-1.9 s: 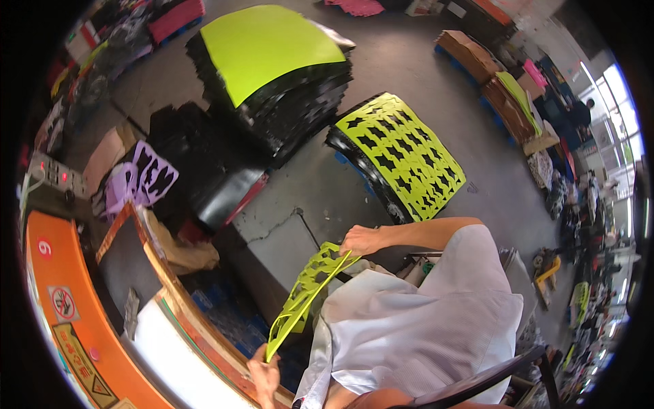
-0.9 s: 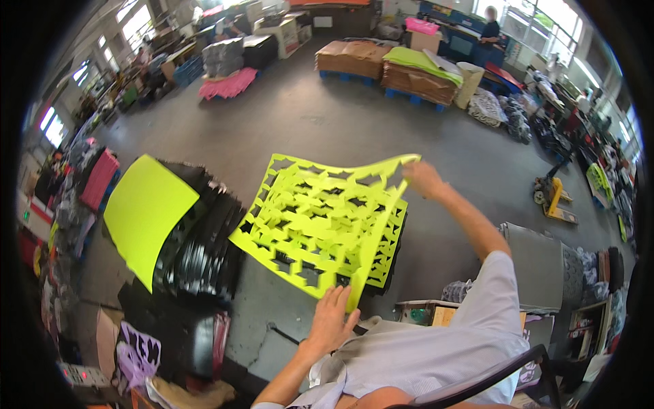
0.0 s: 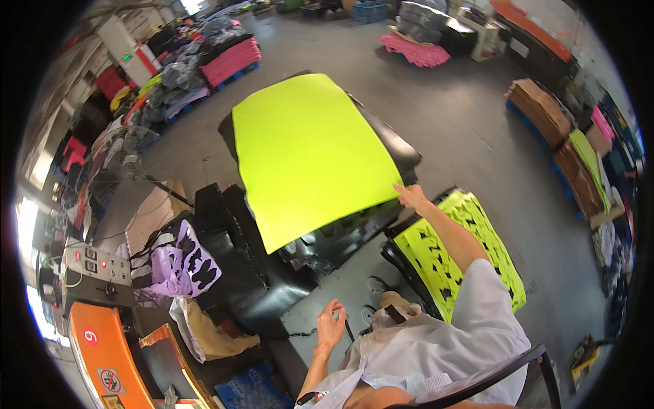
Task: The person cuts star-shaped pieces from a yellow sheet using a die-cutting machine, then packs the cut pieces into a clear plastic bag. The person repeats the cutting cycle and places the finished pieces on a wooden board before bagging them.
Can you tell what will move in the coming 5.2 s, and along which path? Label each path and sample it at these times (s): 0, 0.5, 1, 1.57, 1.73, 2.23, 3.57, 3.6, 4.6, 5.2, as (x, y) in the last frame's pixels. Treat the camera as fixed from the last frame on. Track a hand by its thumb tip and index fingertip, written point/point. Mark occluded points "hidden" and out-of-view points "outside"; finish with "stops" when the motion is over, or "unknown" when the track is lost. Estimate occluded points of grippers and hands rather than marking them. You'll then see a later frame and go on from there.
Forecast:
large smooth yellow sheet: (310, 153) (291, 142) (269, 253) outside outside outside outside outside outside outside
left hand: (344, 310)/(336, 300) (340, 192)/(326, 176) (264, 392)/(262, 391) outside unknown
right hand: (396, 185)/(405, 195) (347, 151)/(353, 170) (336, 224)/(316, 206) (279, 378)/(279, 369) (261, 401)/(264, 395) (231, 375)/(237, 375) outside outside outside/(213, 407) (201, 404)/(204, 398)

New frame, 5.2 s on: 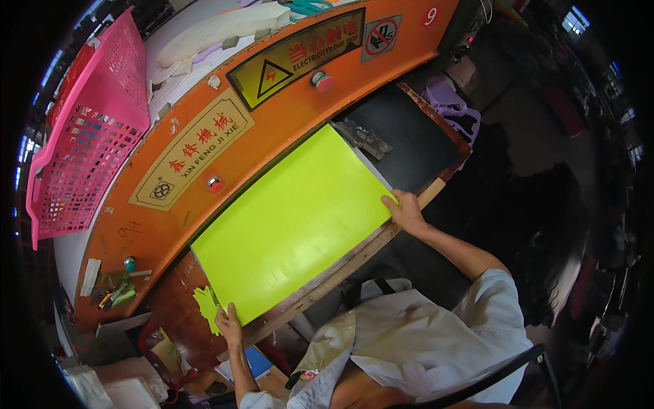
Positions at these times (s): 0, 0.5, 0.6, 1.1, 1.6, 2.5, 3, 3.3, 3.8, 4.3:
large smooth yellow sheet: (291, 223) (281, 220) (280, 222) (264, 230) stops
star-shaped metal cutting die: (364, 138) (370, 138) (365, 136) (333, 183) (269, 236) (234, 265) hidden hidden hidden (232, 261)
sliding wooden press table with cutting board: (305, 237) (305, 237) (305, 237) (305, 237) (305, 237) (299, 254) (305, 210) (314, 197) (279, 239) (278, 266)
left hand: (229, 304)/(232, 303) (233, 293)/(222, 290) (236, 295)/(226, 291) (242, 299)/(229, 293) (246, 304)/(241, 300) (257, 321)/(256, 319) (217, 274)/(218, 278) (209, 266)/(210, 269) (229, 281)/(232, 279) (223, 289)/(231, 287)
right hand: (382, 200)/(389, 201) (368, 146)/(365, 125) (368, 146)/(366, 125) (346, 198)/(340, 170) (282, 256)/(276, 228) (286, 210)/(292, 204) (332, 132)/(337, 141) (283, 230)/(286, 220) (299, 245)/(302, 239) (231, 283)/(232, 254)

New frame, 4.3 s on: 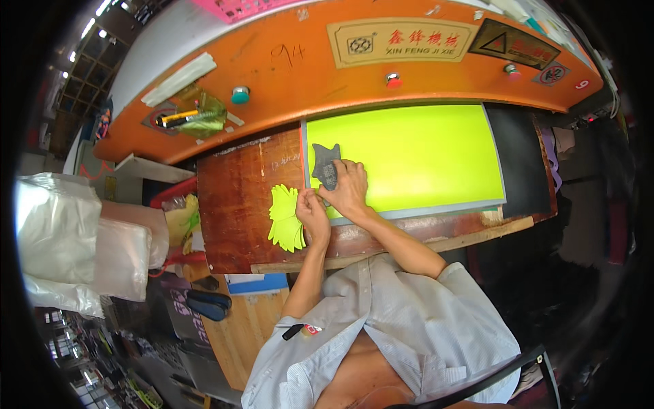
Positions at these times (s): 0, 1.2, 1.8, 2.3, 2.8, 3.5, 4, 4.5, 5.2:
star-shaped metal cutting die: (327, 166) (365, 173) hidden hidden (365, 163) (382, 219) (408, 209) (409, 203) (410, 166)
yellow star-shaped cut pieces: hidden (330, 254) (322, 207) (307, 176) (328, 223) (361, 232) (366, 231) (303, 206) (350, 242)
sliding wooden press table with cutting board: (378, 189) (391, 197) (434, 192) (433, 174) (408, 208) (394, 219) (394, 219) (394, 219) (407, 209)
left hand: (309, 188)/(316, 190) (329, 252)/(330, 251) (326, 207)/(319, 201) (309, 174)/(297, 166) (326, 223)/(325, 220) (356, 223)/(354, 227) (356, 222)/(356, 225) (330, 214)/(330, 218) (355, 250)/(353, 249)
right hand: (321, 186)/(336, 160) (364, 191)/(380, 171) (516, 153)/(512, 157) (409, 191)/(412, 187) (421, 221)/(423, 219) (381, 226)/(389, 203) (403, 214)/(409, 195) (403, 219)/(420, 197) (403, 182)/(419, 166)

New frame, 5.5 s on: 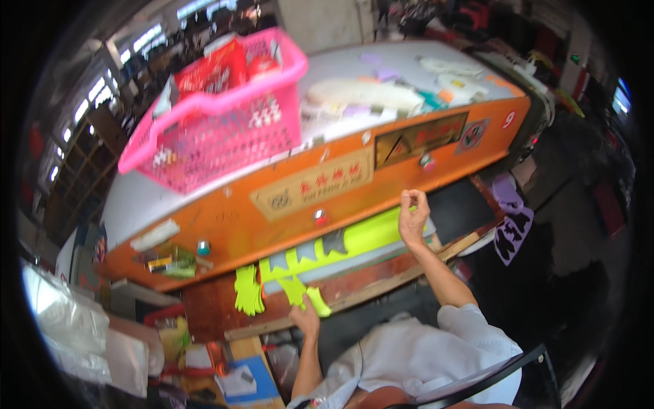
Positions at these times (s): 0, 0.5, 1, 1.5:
star-shaped metal cutting die: (334, 241) (336, 250) (337, 260) (338, 269)
yellow star-shaped cut pieces: (304, 293) (293, 280) (294, 281) (304, 306)
sliding wooden press table with cutting board: (347, 269) (365, 257) (370, 255) (357, 299)
left hand: (304, 295)/(304, 295) (296, 279)/(294, 279) (297, 280)/(296, 282) (304, 306)/(305, 310)
right hand: (400, 192)/(402, 197) (389, 247)/(388, 247) (376, 265)/(377, 258) (335, 291)/(347, 264)

